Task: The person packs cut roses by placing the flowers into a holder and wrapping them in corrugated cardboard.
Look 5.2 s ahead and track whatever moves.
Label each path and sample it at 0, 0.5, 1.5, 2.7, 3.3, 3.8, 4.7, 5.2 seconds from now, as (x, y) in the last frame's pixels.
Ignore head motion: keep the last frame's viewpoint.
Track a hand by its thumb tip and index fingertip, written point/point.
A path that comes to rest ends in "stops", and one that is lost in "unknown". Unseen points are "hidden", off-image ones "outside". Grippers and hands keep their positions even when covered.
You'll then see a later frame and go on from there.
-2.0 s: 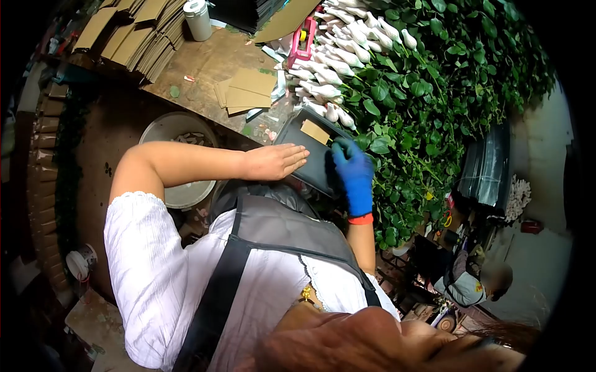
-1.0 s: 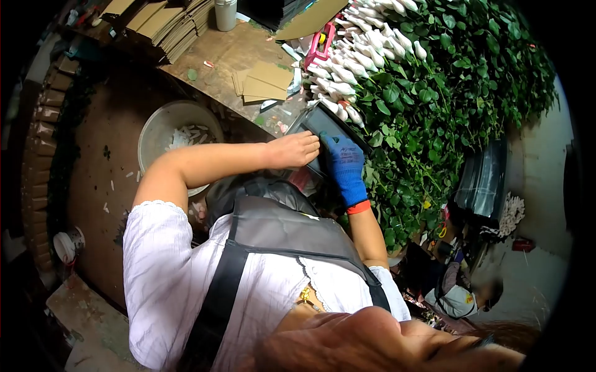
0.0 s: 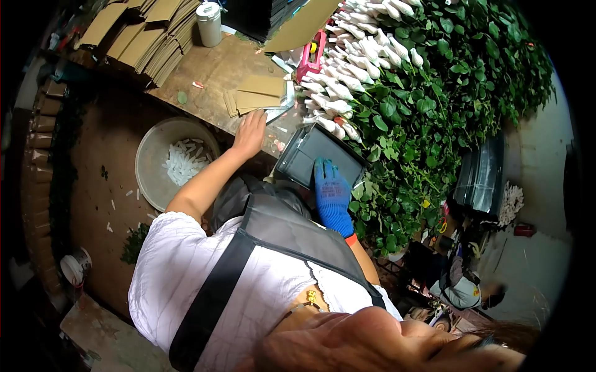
rose bouquet in black wrapper: (328, 160) (330, 164) (327, 163) (325, 161) (328, 162) (330, 171) (336, 165) (342, 168)
black and grey stapler: (277, 113) (282, 108) (283, 146) (287, 120) (293, 113) (278, 125) (356, 179) (354, 172)
left hand: (263, 130)/(265, 114) (270, 124)/(269, 106) (265, 160)/(272, 148) (284, 112)/(288, 109) (291, 108)/(295, 106) (256, 130)/(263, 110) (327, 192)/(325, 189) (328, 188)/(325, 185)
right hand: (306, 189)/(320, 160) (321, 181)/(321, 160) (323, 181)/(320, 159) (322, 181)/(321, 159) (323, 180)/(323, 161) (317, 184)/(322, 164) (313, 181)/(331, 164) (327, 181)/(329, 162)

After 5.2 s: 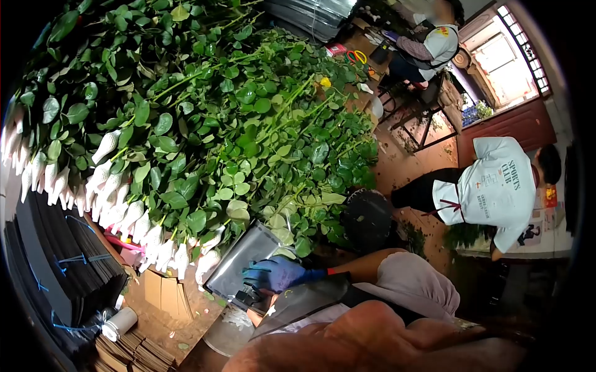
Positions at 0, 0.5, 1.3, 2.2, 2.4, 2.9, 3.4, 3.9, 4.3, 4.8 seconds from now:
rose bouquet in black wrapper: (251, 256) (250, 259) (329, 262) (268, 270) (268, 264) (263, 261) (264, 259) (251, 258) (251, 258) (251, 263)
black and grey stapler: (251, 300) (251, 299) (339, 288) (287, 252) (301, 236) (303, 241) (296, 240) (243, 314) (206, 298) (204, 298)
left hand: (271, 286)/(268, 285) (272, 295)/(270, 292) (352, 279)/(326, 256) (265, 284)/(251, 262) (275, 287)/(245, 250) (277, 275)/(251, 251) (277, 271)/(254, 246) (264, 314)/(249, 292) (217, 302)/(196, 299) (150, 247)/(143, 246)
right hand: (263, 284)/(244, 269) (258, 292)/(244, 272) (359, 300)/(342, 262) (300, 282)/(293, 256) (306, 262)/(293, 251) (324, 254)/(310, 228) (309, 252)/(302, 227) (283, 300)/(264, 280) (294, 235)/(288, 212) (272, 287)/(261, 271)

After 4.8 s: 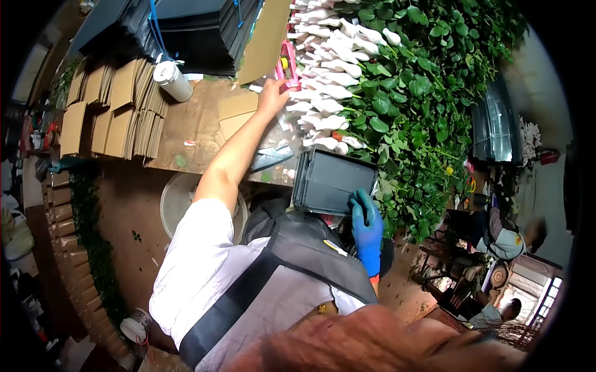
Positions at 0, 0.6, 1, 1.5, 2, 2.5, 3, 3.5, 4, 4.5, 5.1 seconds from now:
rose bouquet in black wrapper: (345, 183) (344, 183) (344, 185) (349, 185) (338, 183) (348, 184) (348, 184) (348, 184) (348, 184) (340, 185) (362, 189)
left hand: (293, 90)/(285, 82) (278, 76)/(277, 85) (276, 100)/(272, 105) (339, 181)/(325, 184) (298, 190)/(284, 184) (281, 76)/(276, 85) (260, 135)/(266, 137) (280, 99)/(283, 103) (394, 170)/(398, 166) (375, 163)/(401, 147) (260, 152)/(257, 145)
right hand: (356, 207)/(361, 191) (353, 203)/(356, 188) (354, 206)/(357, 191) (369, 204)/(371, 190) (361, 174)/(359, 161) (317, 178)/(308, 176) (279, 139)/(275, 140) (280, 153)/(270, 156) (402, 232)/(392, 219) (348, 200)/(342, 201) (305, 224)/(302, 209)

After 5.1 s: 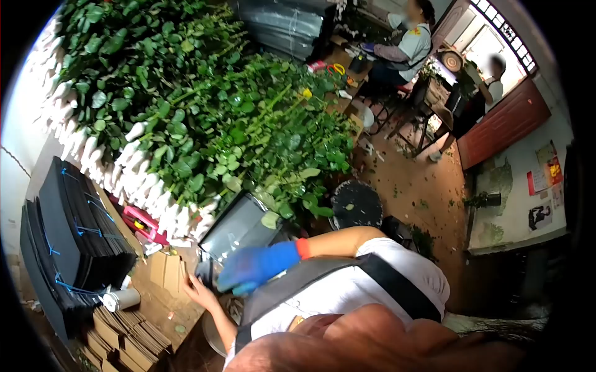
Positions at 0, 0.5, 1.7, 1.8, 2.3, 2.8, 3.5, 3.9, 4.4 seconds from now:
rose bouquet in black wrapper: (237, 228) (239, 221) (449, 213) (440, 212) (463, 219) (499, 234) (472, 257) (437, 271) (422, 248)
long-stemmed rose with white bud sleeve: hidden hidden (495, 190) (493, 190) (468, 172) (416, 191) (423, 206) (385, 188) (332, 153)
left hand: (191, 278)/(187, 276) (207, 272)/(209, 265) (474, 231)/(472, 223) (481, 185)/(470, 198) (473, 173)/(470, 177) (371, 226)/(379, 222) (402, 235)/(404, 232) (374, 234)/(375, 230) (319, 238)/(319, 224)
right hand: (238, 292)/(225, 288) (231, 286)/(240, 266) (483, 220)/(473, 210) (475, 224)/(467, 213) (491, 238)/(484, 226) (510, 253)/(506, 238) (475, 269)/(477, 263) (435, 277)/(430, 278) (391, 244)/(390, 247)

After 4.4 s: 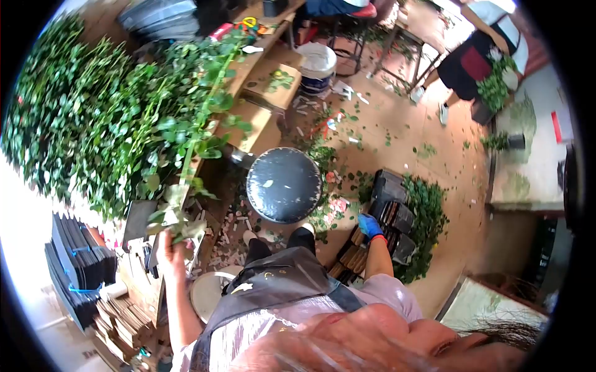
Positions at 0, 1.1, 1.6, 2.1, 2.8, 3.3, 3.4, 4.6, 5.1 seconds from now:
long-stemmed rose with white bud sleeve: (197, 139) (148, 127) (148, 127) (148, 127) hidden hidden hidden hidden hidden
large corrugated cardboard sheet: (244, 126) (244, 126) (257, 131) (250, 105) (192, 71) (104, 202) (128, 244) (141, 242) (158, 222)
left hand: (177, 241)/(172, 228) (169, 236)/(158, 230) (169, 234)/(160, 230) (169, 170)/(158, 158) (190, 134)/(188, 130) (114, 224)/(126, 217) (122, 259)/(131, 258) (167, 241)/(150, 228) (172, 239)/(154, 226)
right hand: (357, 215)/(356, 218) (248, 124)/(269, 114) (260, 127)/(268, 134) (284, 82)/(289, 87) outside (46, 191)/(43, 180) (72, 215)/(70, 212) (109, 244)/(103, 241) (131, 262)/(122, 256)

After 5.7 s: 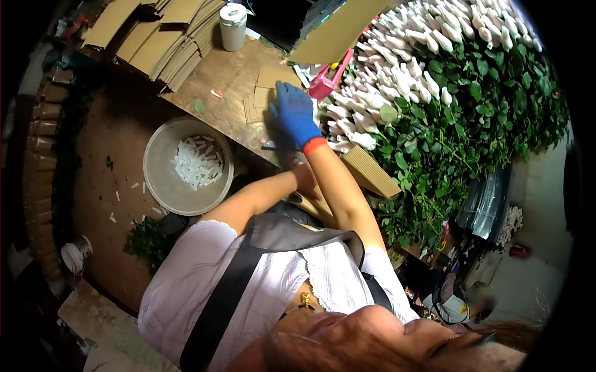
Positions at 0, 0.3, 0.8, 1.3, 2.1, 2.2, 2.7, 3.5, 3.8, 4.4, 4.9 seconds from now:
large corrugated cardboard sheet: (352, 177) (356, 180) (344, 183) (333, 181) (337, 187) (336, 189) (338, 188) (338, 186) (339, 185) stops
small cardboard divider: (276, 78) (274, 86) (320, 181) (313, 182) (316, 182) (316, 183) (317, 184) (316, 179) (319, 179) hidden hidden
long-stemmed rose with white bud sleeve: hidden hidden hidden hidden (411, 183) (429, 186) (458, 180) (351, 214) stops
long-stemmed rose with white bud sleeve: hidden hidden hidden hidden hidden hidden (415, 189) (415, 189) (429, 205) (388, 227) (370, 225)
left hand: (324, 192)/(337, 176) (325, 198)/(341, 174) (323, 191)/(331, 180) (306, 177)/(318, 166) (310, 195)/(324, 185) (311, 196)/(325, 186) (314, 197)/(326, 185) (317, 202)/(319, 192) (319, 203)/(321, 193) (317, 203)/(338, 176) (322, 197)/(328, 188)
right hand: (272, 105)/(280, 83) (285, 93)/(285, 91) (334, 191)/(335, 189) (329, 188)/(327, 195) (421, 191)/(428, 187) (435, 198)/(443, 195) (464, 230)/(469, 225) (388, 219)/(390, 216) (417, 200)/(423, 192) (379, 224)/(375, 215) (432, 201)/(435, 195)

